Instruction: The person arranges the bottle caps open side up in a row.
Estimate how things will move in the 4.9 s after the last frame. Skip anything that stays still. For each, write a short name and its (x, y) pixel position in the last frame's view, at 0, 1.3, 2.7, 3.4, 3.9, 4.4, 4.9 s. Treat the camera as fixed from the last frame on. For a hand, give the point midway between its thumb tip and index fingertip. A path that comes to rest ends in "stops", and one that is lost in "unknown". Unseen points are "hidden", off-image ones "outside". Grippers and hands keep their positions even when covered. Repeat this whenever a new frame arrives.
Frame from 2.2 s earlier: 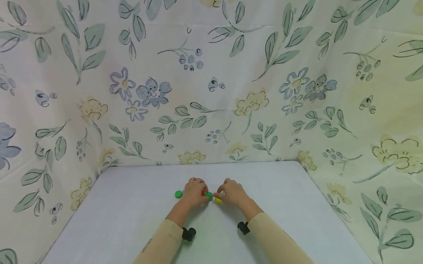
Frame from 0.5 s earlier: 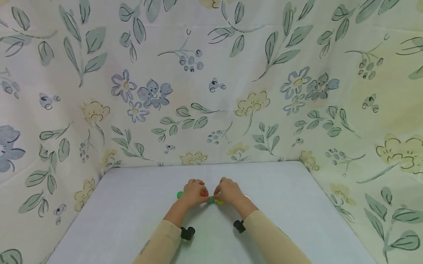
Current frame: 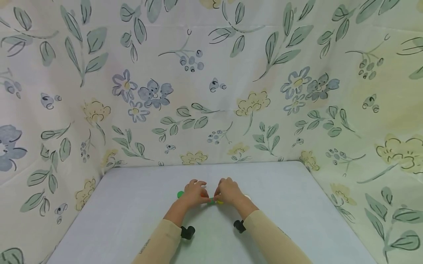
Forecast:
left hand: (209, 202) (210, 202) (203, 194) (204, 198) (201, 194) (201, 197) (203, 201)
right hand: (214, 200) (212, 201) (209, 200) (206, 197) (207, 194) (208, 196) (206, 199)

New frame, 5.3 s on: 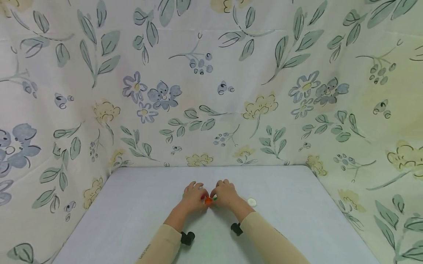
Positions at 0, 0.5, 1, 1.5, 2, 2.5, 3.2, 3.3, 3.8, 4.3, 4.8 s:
left hand: (208, 204) (208, 204) (205, 198) (200, 196) (201, 198) (202, 197) (201, 198) (201, 198) (202, 198) (200, 199) (200, 203)

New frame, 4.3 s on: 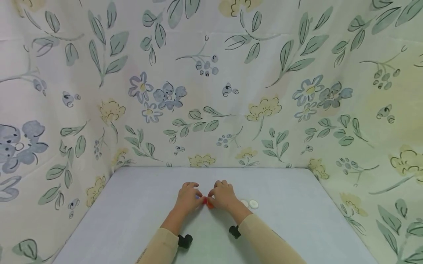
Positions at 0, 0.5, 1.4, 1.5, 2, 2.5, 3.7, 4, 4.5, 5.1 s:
pale blue bottle cap: (198, 197) (198, 197) (198, 197) (198, 197) (198, 197) (196, 196) (197, 200) (196, 208) (195, 208) (196, 201)
left hand: (202, 200) (202, 203) (202, 204) (201, 204) (196, 193) (196, 196) (195, 196) (194, 196) (188, 197) (187, 200)
right hand: (208, 200) (207, 200) (208, 202) (207, 203) (208, 202) (206, 201) (202, 198) (200, 197) (194, 208) (196, 202)

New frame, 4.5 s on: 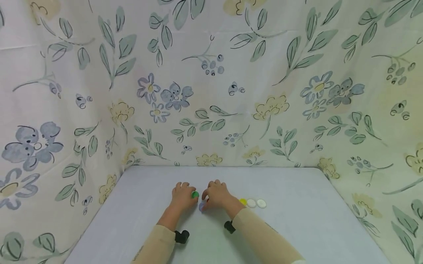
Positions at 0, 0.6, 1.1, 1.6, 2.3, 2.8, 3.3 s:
green bottle cap: (195, 194) (195, 197) (195, 196) (196, 198) (195, 206) (195, 204) (198, 201)
left hand: (196, 195) (194, 198) (194, 196) (196, 198) (193, 199) (195, 207) (197, 195)
right hand: (202, 206) (203, 201) (203, 198) (203, 198) (198, 200) (198, 203) (217, 184)

